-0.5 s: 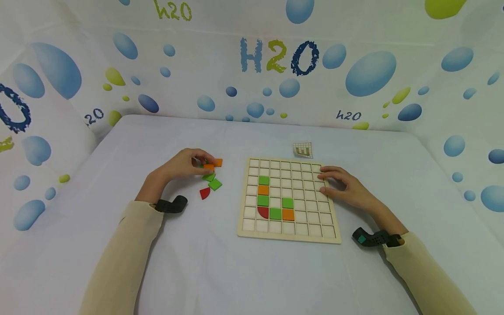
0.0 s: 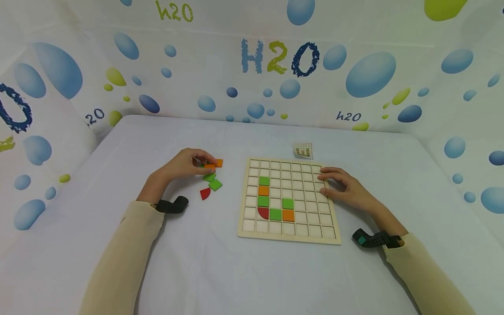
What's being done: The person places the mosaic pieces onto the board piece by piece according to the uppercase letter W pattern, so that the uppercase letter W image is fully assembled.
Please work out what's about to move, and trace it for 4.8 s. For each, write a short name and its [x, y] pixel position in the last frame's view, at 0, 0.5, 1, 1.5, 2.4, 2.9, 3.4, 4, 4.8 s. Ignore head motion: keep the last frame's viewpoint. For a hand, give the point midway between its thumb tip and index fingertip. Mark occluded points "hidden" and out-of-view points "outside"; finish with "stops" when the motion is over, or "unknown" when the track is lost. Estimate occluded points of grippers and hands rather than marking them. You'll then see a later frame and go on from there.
orange square mosaic tile: [210, 166] [210, 165] [215, 165] [220, 166] [234, 172] [239, 175] [246, 178] [257, 182] [268, 187]
left hand: [208, 168] [209, 167] [212, 167] [218, 168] [233, 174] [238, 178] [245, 180] [256, 187] [266, 192]

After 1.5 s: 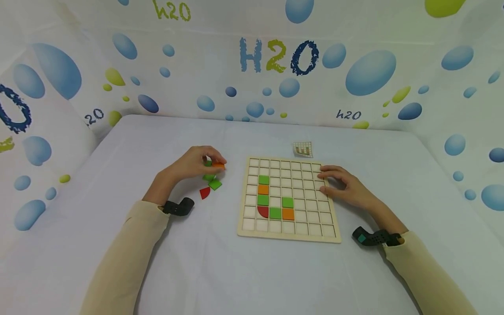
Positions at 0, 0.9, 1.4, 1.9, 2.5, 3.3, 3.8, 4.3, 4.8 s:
orange square mosaic tile: [219, 166] [233, 172] [239, 175] [245, 178] [257, 182] [267, 187] [273, 188] [281, 189] [285, 189]
left hand: [217, 167] [232, 174] [238, 177] [244, 180] [255, 187] [265, 192] [271, 192] [279, 194] [284, 193]

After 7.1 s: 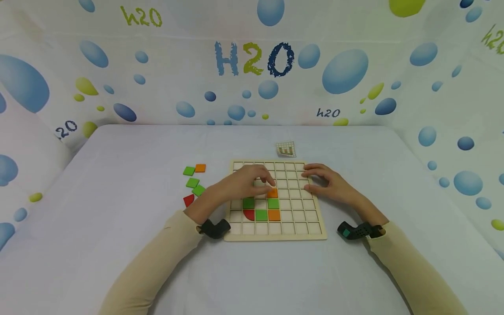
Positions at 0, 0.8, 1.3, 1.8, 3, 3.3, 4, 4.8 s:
left hand: [267, 189] [252, 190] [240, 186] [226, 188] [199, 194] stops

